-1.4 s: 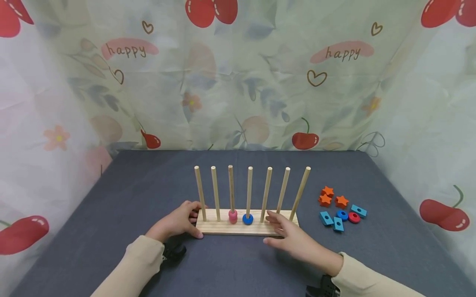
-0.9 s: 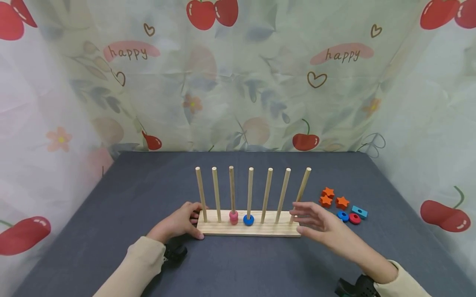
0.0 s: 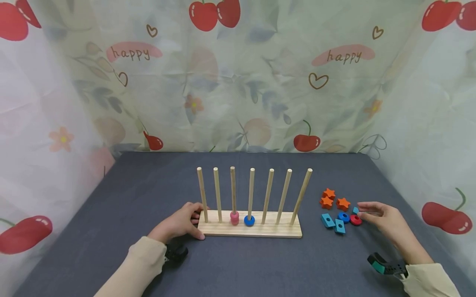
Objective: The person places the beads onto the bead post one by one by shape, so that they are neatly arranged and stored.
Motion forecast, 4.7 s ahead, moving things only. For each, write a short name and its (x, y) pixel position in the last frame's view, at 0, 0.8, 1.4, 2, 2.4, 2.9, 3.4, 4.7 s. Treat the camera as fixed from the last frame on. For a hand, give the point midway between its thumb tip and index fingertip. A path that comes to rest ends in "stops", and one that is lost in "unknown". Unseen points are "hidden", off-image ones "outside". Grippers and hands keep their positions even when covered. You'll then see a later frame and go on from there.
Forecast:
red round bead: (356, 220) (356, 219) (356, 219) (355, 215) (348, 202) (331, 192) (322, 183) (262, 169)
right hand: (351, 206) (349, 215) (348, 216) (348, 212) (339, 198) (323, 188) (315, 181) (257, 170)

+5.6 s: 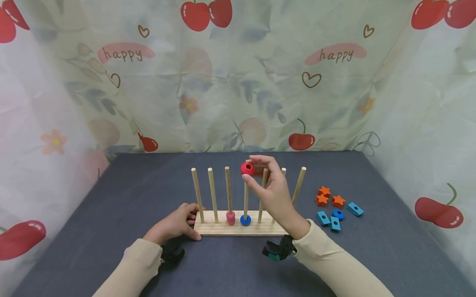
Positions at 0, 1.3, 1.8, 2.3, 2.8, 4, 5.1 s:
red round bead: (248, 169) (246, 208) (245, 215) stops
right hand: (246, 167) (245, 205) (244, 211) (245, 214) (245, 214) (277, 228) (334, 207)

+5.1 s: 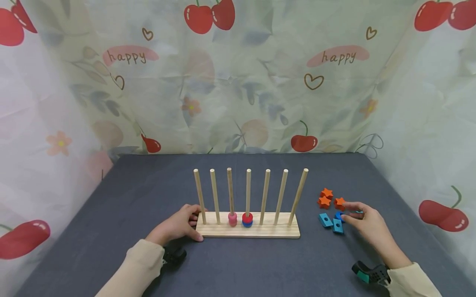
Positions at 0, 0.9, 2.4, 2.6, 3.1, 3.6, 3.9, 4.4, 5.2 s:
blue round bead: (340, 216) (340, 216) (340, 201) (333, 198) (316, 190) (293, 181) (275, 175) (248, 169) (254, 165)
right hand: (337, 209) (336, 213) (331, 198) (324, 194) (309, 186) (287, 179) (272, 175) (245, 170) (249, 165)

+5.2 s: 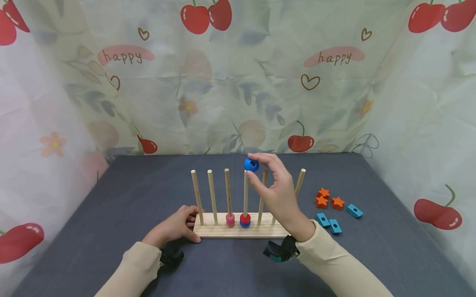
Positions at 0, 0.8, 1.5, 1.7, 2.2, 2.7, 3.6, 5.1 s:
blue round bead: (251, 165) (246, 174) (245, 197) (246, 204) (245, 212) stops
right hand: (247, 165) (246, 172) (244, 195) (244, 201) (243, 209) (243, 212) (245, 210) (306, 201)

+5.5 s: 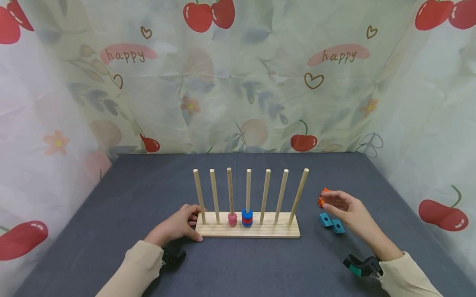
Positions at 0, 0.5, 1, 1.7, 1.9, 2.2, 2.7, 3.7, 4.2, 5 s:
teal arch-shaped bead: (326, 219) (326, 219) (325, 218) (324, 214) (324, 207) (323, 193) (323, 169) (280, 163) (272, 166) (267, 174)
right hand: (318, 197) (318, 209) (315, 214) (316, 212) (316, 205) (316, 189) (319, 166) (278, 161) (270, 165) (268, 172)

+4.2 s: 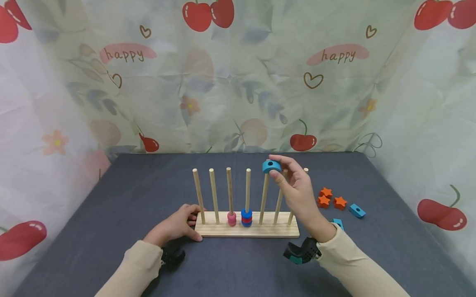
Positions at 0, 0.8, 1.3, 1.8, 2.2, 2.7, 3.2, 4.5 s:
teal arch-shaped bead: (271, 166) (267, 174) (264, 191) (263, 205) (261, 211) (261, 216) (260, 220) (260, 222)
right hand: (269, 164) (267, 172) (265, 190) (263, 203) (262, 208) (261, 212) (261, 214) (267, 218)

